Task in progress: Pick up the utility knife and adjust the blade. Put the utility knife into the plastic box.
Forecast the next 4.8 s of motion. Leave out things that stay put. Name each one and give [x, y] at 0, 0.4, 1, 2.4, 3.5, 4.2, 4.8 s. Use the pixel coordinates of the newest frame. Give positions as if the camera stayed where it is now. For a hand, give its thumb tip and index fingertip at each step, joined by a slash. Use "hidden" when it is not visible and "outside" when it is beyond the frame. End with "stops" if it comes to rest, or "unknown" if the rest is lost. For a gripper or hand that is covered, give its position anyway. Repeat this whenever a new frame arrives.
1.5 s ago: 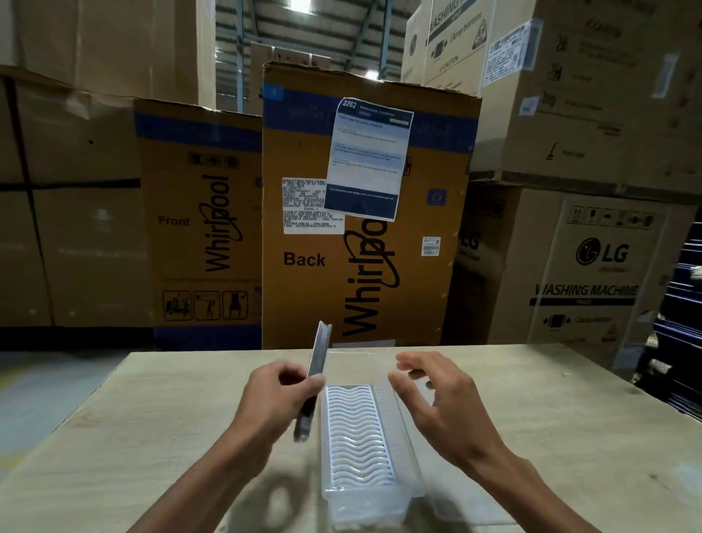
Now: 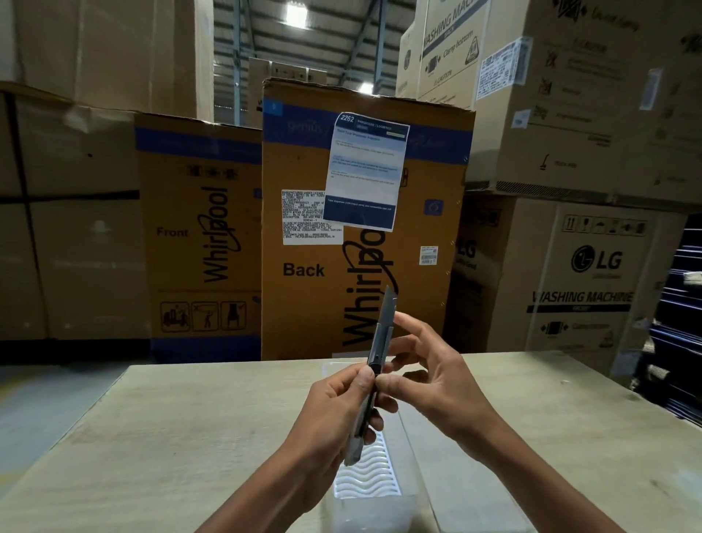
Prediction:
grey utility knife: [372, 379] [377, 380] [374, 372] [369, 358] [363, 359] [363, 369] [357, 431]
left hand: [367, 366]/[394, 378] [367, 363]/[397, 382] [364, 360]/[398, 378] [360, 326]/[397, 334] [353, 342]/[376, 336] [354, 344]/[357, 338] [339, 368]/[309, 308]
right hand: [372, 377]/[393, 310] [375, 375]/[386, 319] [381, 342]/[386, 291] [364, 390]/[384, 303] [353, 402]/[354, 367] [353, 406]/[355, 383] [354, 448]/[359, 431]

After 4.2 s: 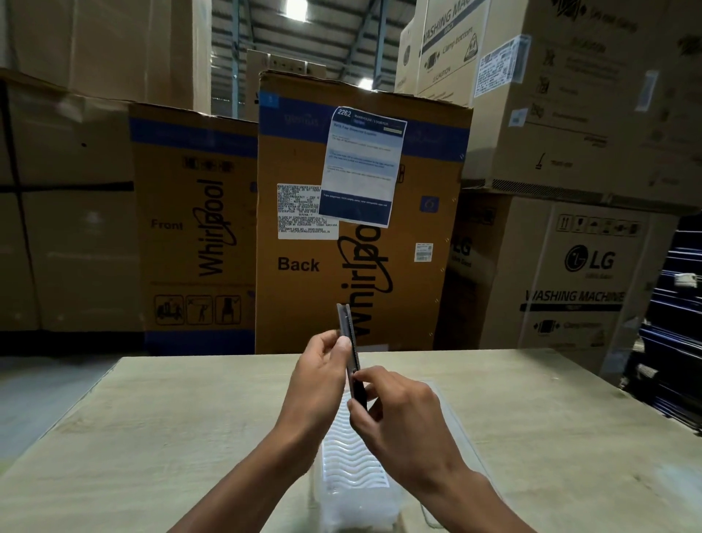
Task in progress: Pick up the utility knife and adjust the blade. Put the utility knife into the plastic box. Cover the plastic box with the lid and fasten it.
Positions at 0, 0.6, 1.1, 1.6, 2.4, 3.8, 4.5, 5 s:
grey utility knife: [353, 363] [347, 424] [341, 429] [350, 440] stops
clear plastic lid: [458, 444] [458, 444] [458, 444] [458, 444] [447, 422] [358, 422] [355, 427] [355, 431]
left hand: [345, 338]/[349, 332] [330, 361]/[301, 301] [322, 365]/[292, 306] [318, 372]/[288, 310] [325, 387]/[316, 372] [311, 388]/[329, 389] [332, 399]/[328, 398] [350, 431]/[330, 411]
right hand: [343, 399]/[346, 376] [344, 440]/[349, 424] [346, 443]/[348, 426] [400, 363]/[400, 367] [424, 387]/[430, 395] [381, 403]/[393, 384] [370, 411]/[379, 400] [369, 422]/[377, 399]

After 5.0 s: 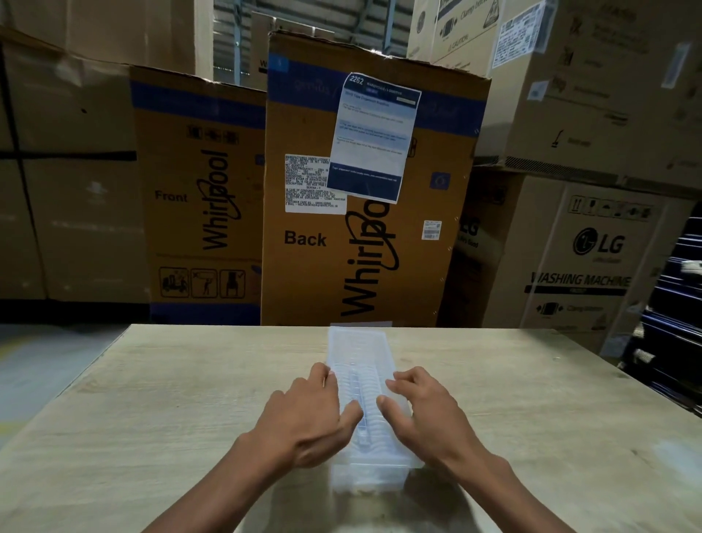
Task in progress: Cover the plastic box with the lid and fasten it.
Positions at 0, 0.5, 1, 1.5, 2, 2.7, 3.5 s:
left hand: [359, 397]/[338, 380] [356, 403]/[340, 366] [348, 347]/[339, 341] [346, 351]/[340, 339] [357, 353]/[342, 341] [357, 351]/[351, 348] [373, 369]/[357, 378]
right hand: [378, 391]/[384, 369] [381, 389]/[385, 370] [383, 374]/[387, 377] [378, 353]/[379, 335] [369, 351]/[378, 332] [367, 378]/[368, 362] [379, 374]/[377, 378]

